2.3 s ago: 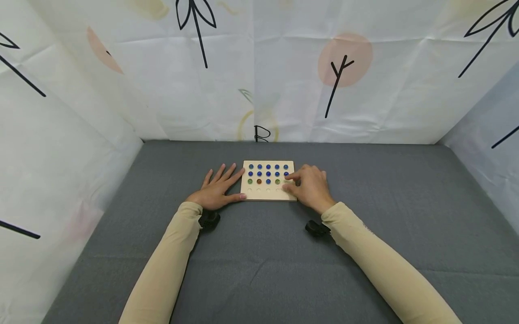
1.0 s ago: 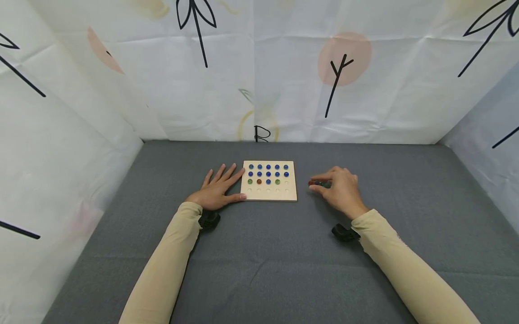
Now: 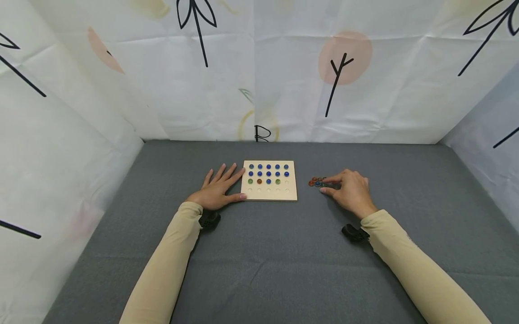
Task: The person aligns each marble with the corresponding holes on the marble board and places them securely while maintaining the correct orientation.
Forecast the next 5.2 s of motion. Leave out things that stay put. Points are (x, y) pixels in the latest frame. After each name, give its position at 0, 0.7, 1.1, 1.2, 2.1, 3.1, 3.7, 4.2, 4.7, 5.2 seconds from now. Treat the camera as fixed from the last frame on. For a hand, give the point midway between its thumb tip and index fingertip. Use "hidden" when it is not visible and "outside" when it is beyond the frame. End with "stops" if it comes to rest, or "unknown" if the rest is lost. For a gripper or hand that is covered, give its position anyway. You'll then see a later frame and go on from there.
green glass marble: (323, 184) (322, 186) (320, 183) (320, 183) (299, 182) (291, 181) stops
right hand: (323, 187) (323, 188) (322, 186) (321, 185) (296, 184) (288, 183) (285, 182) (286, 183) (295, 183) (307, 183)

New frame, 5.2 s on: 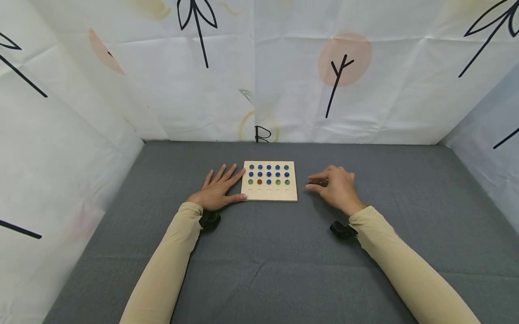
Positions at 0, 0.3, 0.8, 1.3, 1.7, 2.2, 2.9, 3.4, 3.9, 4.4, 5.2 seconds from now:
light blue glass marble: (317, 185) (317, 185) (317, 185) (317, 185) (316, 185) (316, 187) (314, 185) (303, 185) (288, 185) (274, 187) (259, 189)
right hand: (307, 184) (313, 184) (321, 184) (320, 186) (318, 187) (316, 189) (314, 187) (301, 187) (287, 188) (271, 189) (256, 190)

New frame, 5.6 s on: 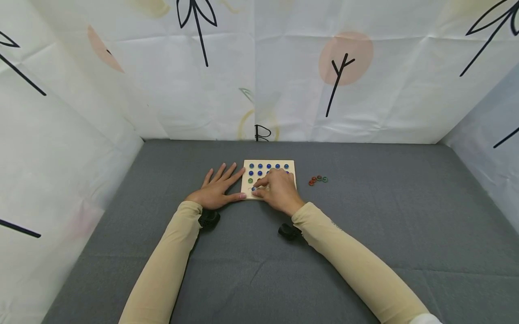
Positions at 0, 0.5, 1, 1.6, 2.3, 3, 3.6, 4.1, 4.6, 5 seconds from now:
right hand: (251, 190) (250, 191) (247, 190) (248, 189) (263, 188) (281, 188) (295, 187) (306, 184) (308, 184) (310, 186)

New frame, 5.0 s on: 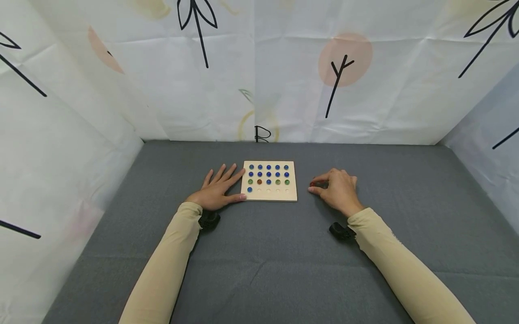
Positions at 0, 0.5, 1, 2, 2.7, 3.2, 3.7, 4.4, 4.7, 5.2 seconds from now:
red glass marble: (311, 184) (311, 187) (311, 188) (305, 184) (286, 187) (273, 189) (266, 189) (261, 189) stops
right hand: (309, 187) (310, 189) (311, 191) (304, 188) (284, 190) (271, 191) (263, 191) (258, 192) stops

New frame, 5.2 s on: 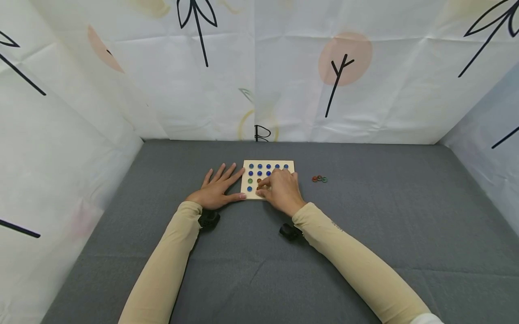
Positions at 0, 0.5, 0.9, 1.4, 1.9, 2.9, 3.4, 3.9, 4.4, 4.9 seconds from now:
right hand: (255, 190) (258, 189) (266, 189) (280, 187) (297, 185) (321, 179) (324, 180) stops

